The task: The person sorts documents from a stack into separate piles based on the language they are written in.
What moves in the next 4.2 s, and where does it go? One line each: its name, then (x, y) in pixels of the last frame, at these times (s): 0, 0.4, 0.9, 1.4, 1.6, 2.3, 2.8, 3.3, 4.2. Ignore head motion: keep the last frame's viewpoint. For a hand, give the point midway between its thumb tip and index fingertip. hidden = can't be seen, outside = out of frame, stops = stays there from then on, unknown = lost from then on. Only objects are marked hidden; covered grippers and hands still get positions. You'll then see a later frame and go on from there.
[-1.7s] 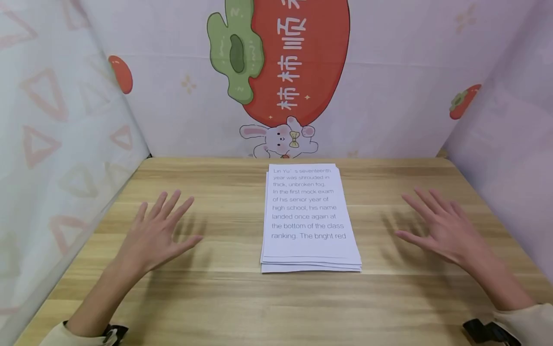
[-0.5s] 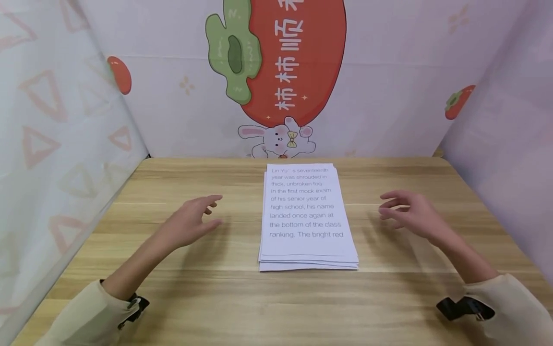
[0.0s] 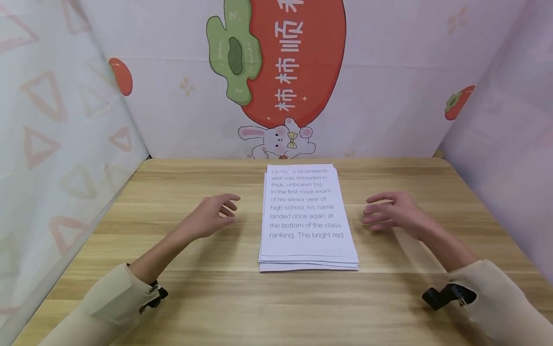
left hand: (237, 210) (249, 209) (257, 209) (259, 209) (259, 209) (257, 205) (260, 203) (264, 211) (265, 202)
right hand: (369, 205) (360, 205) (355, 207) (354, 207) (354, 207) (355, 206) (350, 205) (345, 208) (339, 200)

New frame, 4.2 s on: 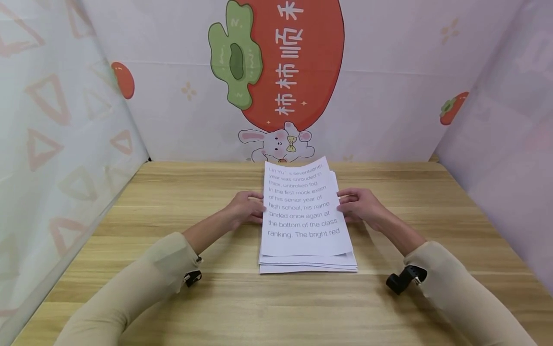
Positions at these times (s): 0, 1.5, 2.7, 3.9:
white sheet with English text: (302, 207) (277, 200) (254, 199) (230, 200)
left hand: (264, 203) (239, 198) (213, 197) (190, 197)
right hand: (337, 202) (315, 195) (294, 193) (270, 196)

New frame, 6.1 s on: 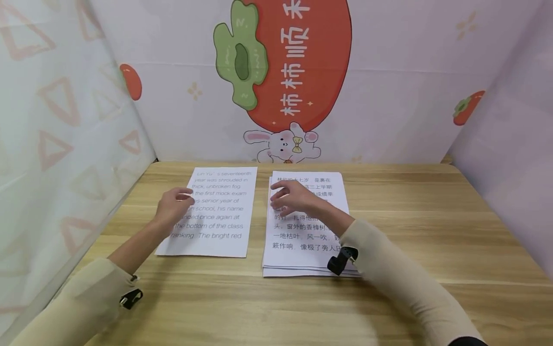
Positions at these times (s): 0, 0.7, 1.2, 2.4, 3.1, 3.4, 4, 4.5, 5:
left hand: (191, 197) (247, 204) (258, 207) (264, 207) (265, 209) (264, 207) (266, 207) (269, 207) (272, 205)
right hand: (270, 198) (317, 200) (349, 203) (355, 209) (353, 208) (349, 208) (348, 211) (349, 211) (353, 210)

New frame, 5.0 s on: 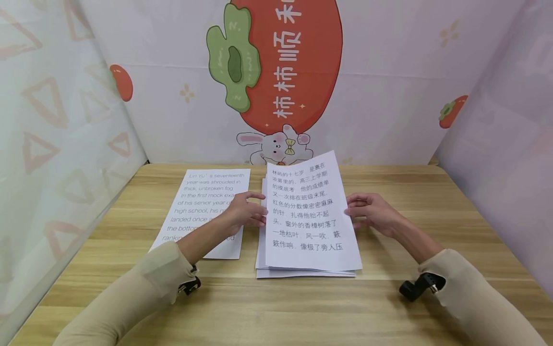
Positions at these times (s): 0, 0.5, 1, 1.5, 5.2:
white sheet with Chinese text: (308, 212) (322, 213) (333, 212) (339, 211) (396, 217)
left hand: (266, 206) (281, 209) (293, 211) (297, 213) (366, 229)
right hand: (345, 209) (358, 210) (370, 210) (377, 211) unknown

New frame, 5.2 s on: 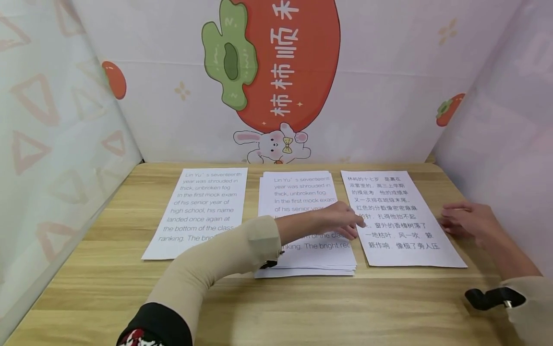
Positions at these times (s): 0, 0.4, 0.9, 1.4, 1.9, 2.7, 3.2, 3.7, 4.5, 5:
left hand: (364, 228) (349, 218) (307, 203) (272, 197) (257, 203) (254, 205) (255, 205) (255, 205) (258, 201) (262, 202)

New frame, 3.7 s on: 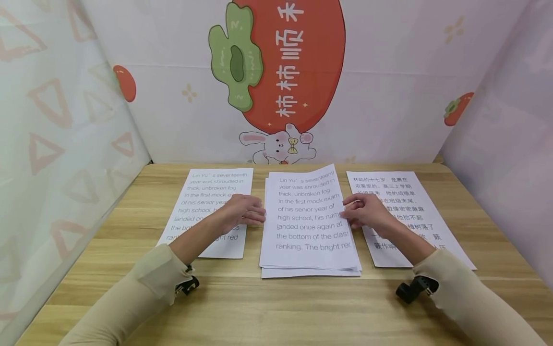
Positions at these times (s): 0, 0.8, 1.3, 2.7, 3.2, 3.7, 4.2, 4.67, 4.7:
white sheet with English text: (307, 215) (309, 214) (311, 209) (306, 212) (302, 212) (289, 207) (267, 203) (251, 204) (250, 204)
left hand: (260, 205) (263, 201) (268, 202) (266, 204) (260, 203) (246, 200) (224, 195) (208, 194) (207, 194)
right hand: (342, 210) (346, 216) (350, 213) (347, 207) (344, 206) (330, 202) (309, 195) (291, 194) (290, 194)

